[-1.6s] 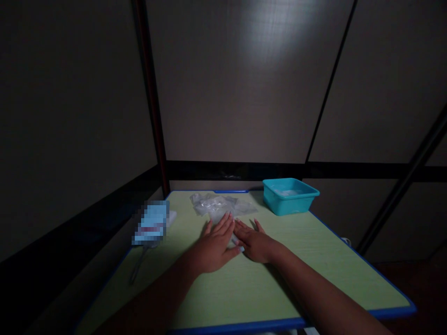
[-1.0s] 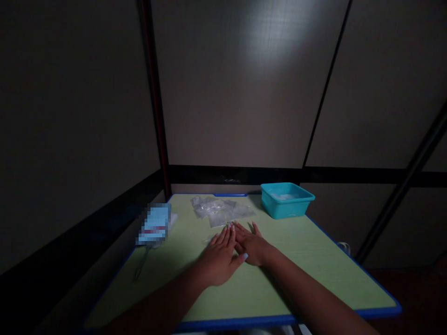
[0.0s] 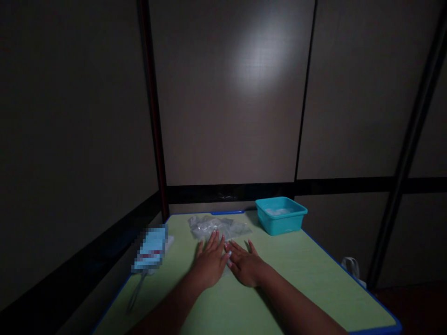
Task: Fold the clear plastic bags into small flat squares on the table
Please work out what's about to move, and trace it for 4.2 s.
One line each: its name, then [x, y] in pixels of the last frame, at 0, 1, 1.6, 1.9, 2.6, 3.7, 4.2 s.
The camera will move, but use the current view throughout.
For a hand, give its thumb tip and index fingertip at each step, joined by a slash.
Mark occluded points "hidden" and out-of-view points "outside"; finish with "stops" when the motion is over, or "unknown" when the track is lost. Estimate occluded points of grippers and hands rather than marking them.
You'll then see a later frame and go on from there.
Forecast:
left hand: [228, 254]/[225, 236] [228, 266]/[225, 247] [222, 261]/[223, 262] [224, 264]/[221, 266] [222, 266]/[215, 271] [228, 265]/[220, 276] [224, 260]/[215, 278]

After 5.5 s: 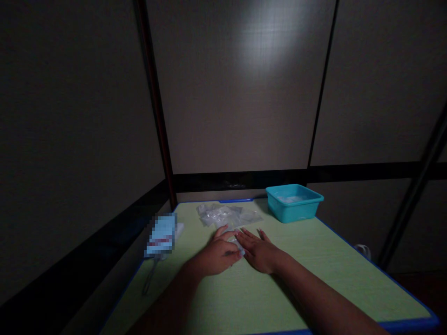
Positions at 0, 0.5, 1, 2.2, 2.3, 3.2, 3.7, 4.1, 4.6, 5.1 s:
left hand: [242, 254]/[240, 264] [242, 254]/[239, 261] [231, 242]/[230, 243] [236, 261]/[234, 235] [235, 253]/[234, 236] [236, 258]/[236, 246] [235, 262]/[235, 246] [239, 258]/[237, 238] [243, 256]/[245, 238] [240, 248]/[247, 234]

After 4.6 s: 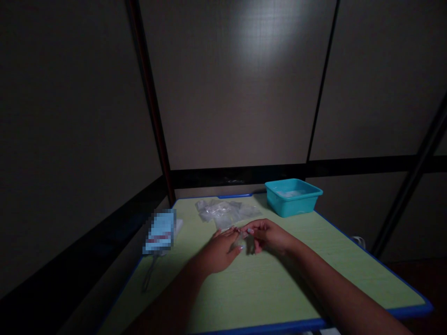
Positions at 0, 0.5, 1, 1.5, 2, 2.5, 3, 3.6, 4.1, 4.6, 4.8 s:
left hand: [243, 250]/[244, 232] [240, 243]/[247, 229] [243, 241]/[250, 234] [239, 239]/[243, 239] [235, 239]/[233, 236] [238, 243]/[242, 232] [233, 245]/[240, 235] [230, 244]/[228, 240] [229, 239]/[227, 239] stops
right hand: [248, 231]/[242, 234] [246, 236]/[242, 230] [249, 228]/[249, 229] [254, 218]/[256, 224] [254, 223]/[257, 228] [255, 228]/[258, 231] [249, 237]/[242, 224] [251, 236]/[242, 224] [250, 235]/[247, 230] [248, 238]/[246, 235] [243, 250]/[242, 243]

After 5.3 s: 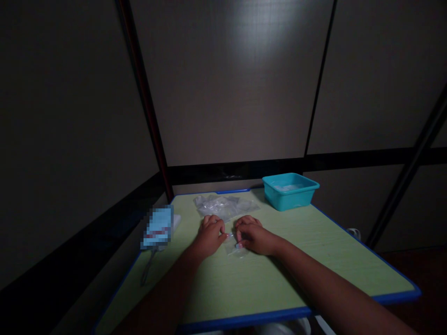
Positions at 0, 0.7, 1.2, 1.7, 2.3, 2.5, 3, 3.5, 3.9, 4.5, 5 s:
left hand: [226, 236]/[224, 233] [228, 230]/[227, 230] [229, 229]/[230, 231] [240, 241]/[237, 242] [237, 239]/[237, 244] [238, 241]/[236, 244] [239, 250]/[238, 247] [236, 238]/[235, 239] [235, 235]/[234, 236] stops
right hand: [241, 247]/[239, 242] [241, 246]/[238, 242] [241, 248]/[240, 244] [241, 236]/[240, 234] [252, 233]/[251, 233] [252, 240]/[252, 237] [252, 240]/[251, 237] [248, 241]/[249, 235] [247, 247]/[248, 236] [246, 244]/[248, 236] [246, 250]/[247, 234]

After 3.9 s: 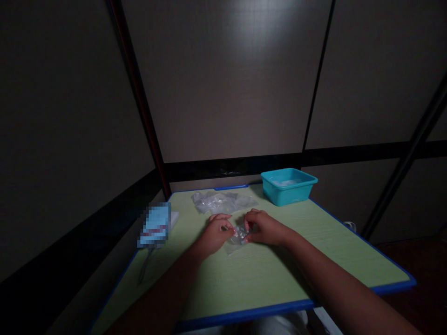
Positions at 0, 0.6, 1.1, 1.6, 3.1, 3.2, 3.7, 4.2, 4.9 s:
left hand: [234, 230]/[233, 232] [233, 229]/[233, 231] [233, 227]/[233, 231] [236, 224]/[237, 236] [234, 226]/[238, 235] [235, 224]/[238, 235] [240, 242]/[237, 239] [237, 237]/[235, 236] [236, 232]/[234, 234]
right hand: [246, 243]/[247, 231] [245, 240]/[247, 232] [245, 246]/[246, 230] [249, 235]/[246, 233] [249, 231]/[248, 234] [247, 233]/[246, 236] [247, 238]/[245, 236] [248, 239]/[248, 234] [244, 245]/[245, 231]

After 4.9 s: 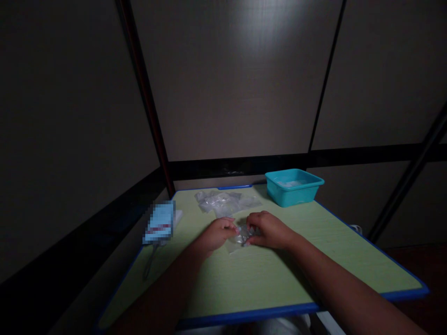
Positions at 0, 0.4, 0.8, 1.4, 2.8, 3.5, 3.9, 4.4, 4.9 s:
small clear plastic bag: [240, 237] [239, 237] [239, 237] [243, 235] [247, 235] [248, 233] [246, 235] [247, 235] [244, 235]
left hand: [240, 231]/[238, 234] [236, 230]/[238, 233] [233, 223]/[234, 225] [237, 237]/[236, 229] [247, 254]/[252, 231] [251, 243]/[251, 217] [247, 249]/[248, 225] [247, 252]/[253, 235] [242, 240]/[243, 239]
right hand: [248, 245]/[249, 231] [248, 244]/[251, 232] [249, 231]/[251, 233] [259, 222]/[257, 219] [253, 220]/[257, 215] [253, 223]/[247, 210] [253, 224]/[248, 210] [252, 223]/[248, 211] [263, 205]/[264, 202]

